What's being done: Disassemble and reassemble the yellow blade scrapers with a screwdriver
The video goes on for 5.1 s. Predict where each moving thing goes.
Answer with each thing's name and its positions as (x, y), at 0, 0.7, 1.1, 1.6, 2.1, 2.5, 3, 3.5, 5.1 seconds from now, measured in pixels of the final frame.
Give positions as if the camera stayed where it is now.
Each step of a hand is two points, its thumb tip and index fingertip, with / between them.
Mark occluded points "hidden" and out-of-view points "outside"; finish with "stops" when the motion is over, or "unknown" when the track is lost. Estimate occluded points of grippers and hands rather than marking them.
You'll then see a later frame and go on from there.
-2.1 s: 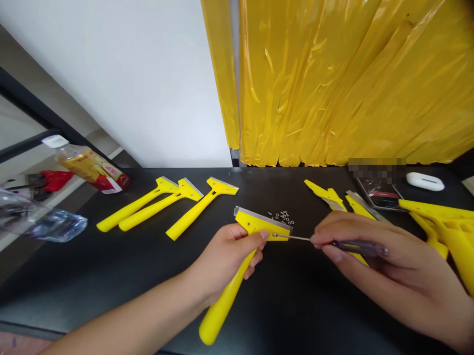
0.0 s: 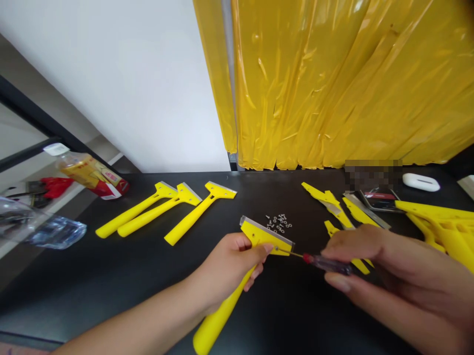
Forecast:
yellow blade scraper: (237, 284) (237, 284) (237, 276) (238, 271) (236, 269) (235, 251) (236, 256) (251, 277) (228, 249)
small red-handled screwdriver: (315, 259) (313, 254) (313, 243) (307, 236) (298, 232) (308, 250) (297, 253) (326, 229) (322, 210)
left hand: (276, 244)/(262, 263) (279, 243)/(264, 263) (270, 235)/(258, 254) (263, 233)/(253, 253) (258, 221)/(252, 251) (242, 208)/(248, 209) (247, 210)/(258, 225) (275, 247)/(284, 260) (243, 207)/(238, 214)
right hand: (331, 274)/(324, 265) (328, 271)/(318, 263) (324, 253)/(309, 245) (311, 247)/(317, 254) (306, 240)/(300, 242) (304, 240)/(296, 239) (297, 242)/(294, 249) (293, 236)/(297, 246) (319, 215)/(312, 203)

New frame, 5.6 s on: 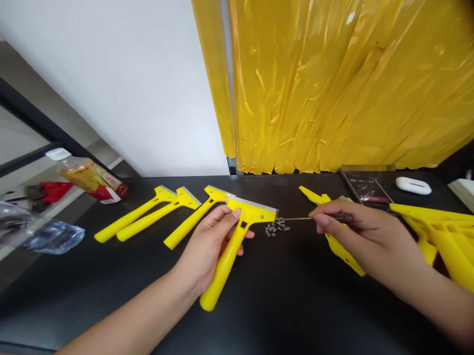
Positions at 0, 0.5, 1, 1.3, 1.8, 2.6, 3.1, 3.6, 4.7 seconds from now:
small red-handled screwdriver: (318, 218) (310, 225) (314, 231) (316, 231) (318, 237) (317, 237) (318, 238) (317, 238) (327, 234)
left hand: (244, 211)/(237, 217) (247, 213)/(243, 219) (248, 216)/(244, 220) (248, 215)/(244, 220) (249, 215)/(243, 221) (248, 215)/(245, 221) stops
right hand: (316, 218)/(312, 219) (303, 225)/(302, 230) (307, 230)/(306, 237) (310, 232)/(308, 237) (310, 233)/(311, 242) (310, 235)/(309, 243) (310, 236)/(310, 243) (310, 238)/(309, 246) (322, 232)/(321, 237)

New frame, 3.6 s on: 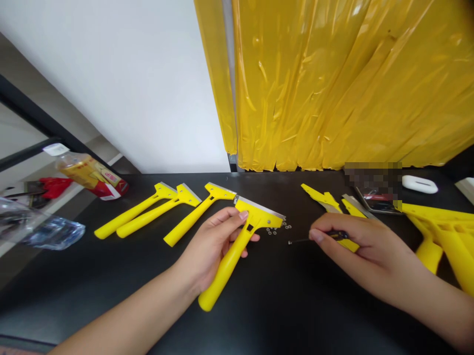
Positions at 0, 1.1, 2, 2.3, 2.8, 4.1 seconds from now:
yellow blade scraper: (233, 253) (233, 256) (247, 270) (246, 277) (246, 277) (236, 273)
small red-handled screwdriver: (320, 238) (330, 233) (331, 252) (334, 261) (334, 267) (314, 247)
small silver screw: (290, 243) (286, 240) (265, 231) (268, 234) (268, 237) (258, 226)
left hand: (249, 213)/(245, 219) (249, 216)/(248, 221) (267, 232)/(269, 237) (272, 236)/(269, 243) (271, 239)/(270, 245) (259, 230)/(256, 238)
right hand: (312, 237)/(312, 245) (325, 231)/(324, 236) (324, 259)/(315, 260) (332, 272)/(318, 266) (335, 280)/(320, 273) (317, 256)/(317, 255)

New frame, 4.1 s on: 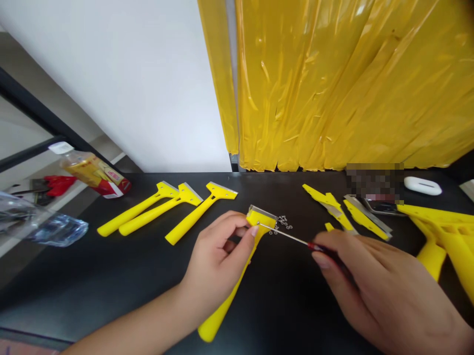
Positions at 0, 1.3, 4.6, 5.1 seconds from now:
yellow blade scraper: (237, 271) (235, 271) (209, 227) (209, 227)
yellow blade scraper: (432, 253) (432, 253) (299, 306) (247, 275)
left hand: (260, 229)/(257, 237) (254, 228)/(253, 235) (265, 225)/(284, 249) (254, 214)/(252, 235)
right hand: (318, 255)/(318, 255) (309, 253)/(307, 250) (304, 282)/(302, 302) unknown

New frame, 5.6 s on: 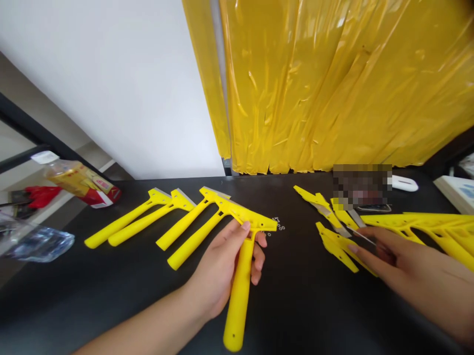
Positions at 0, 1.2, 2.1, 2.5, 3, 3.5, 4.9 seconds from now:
small red-handled screwdriver: (370, 242) (339, 203) (322, 234) (321, 246) (316, 227) (307, 260) (311, 274)
yellow blade scraper: (242, 274) (241, 281) (237, 286) (239, 285) (242, 290) (243, 301) (231, 292)
flat metal blade: (333, 222) (333, 219) (280, 224) (278, 244) (289, 245) (291, 261) (266, 242)
yellow plastic cover plate: (337, 249) (337, 249) (337, 249) (337, 249) (337, 249) (337, 249) (305, 267)
left hand: (250, 221)/(256, 236) (261, 230)/(262, 251) (266, 230)/(265, 253) (262, 229)/(264, 249) (275, 249)/(274, 258) (283, 256)/(281, 275) (269, 232)/(261, 260)
right hand: (355, 249)/(353, 239) (319, 205)/(334, 213) (303, 237)/(306, 236) (293, 246)/(302, 257) (301, 238)/(313, 250) (289, 268)/(294, 276) (309, 278)/(321, 281)

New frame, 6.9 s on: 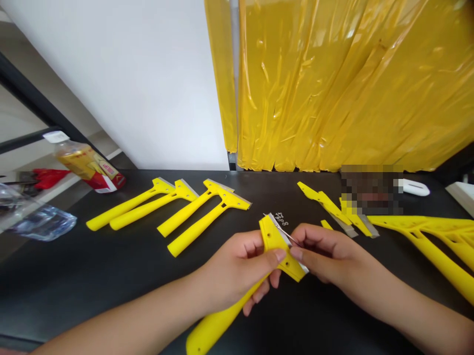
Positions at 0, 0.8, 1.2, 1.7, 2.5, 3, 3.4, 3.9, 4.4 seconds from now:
small red-handled screwdriver: (298, 244) (308, 230) (307, 248) (320, 227) (310, 235) (300, 236) (295, 237) (321, 223) (328, 240)
yellow blade scraper: (243, 296) (240, 295) (233, 269) (250, 247) (249, 272) (237, 266) (240, 268) (249, 287) (247, 280)
flat metal blade: (287, 241) (285, 237) (288, 230) (292, 220) (281, 227) (262, 205) (265, 207) (285, 224) (277, 216)
yellow plastic cover plate: (280, 249) (277, 246) (283, 248) (287, 231) (277, 238) (262, 214) (264, 217) (283, 237) (275, 228)
left hand: (289, 251)/(280, 266) (279, 247)/(272, 269) (254, 258)/(268, 239) (277, 251)/(276, 216) (274, 230)/(278, 265) (263, 210)/(266, 240) (265, 216)/(264, 238) (279, 232)/(284, 269) (275, 225)/(275, 252)
right hand: (286, 248)/(294, 261) (294, 240)/(299, 252) (283, 259)/(306, 276) (294, 240)/(307, 254) (290, 244)/(296, 261) (305, 232)/(290, 234) (298, 234)/(287, 233) (297, 236)/(299, 241) (311, 234)/(319, 256)

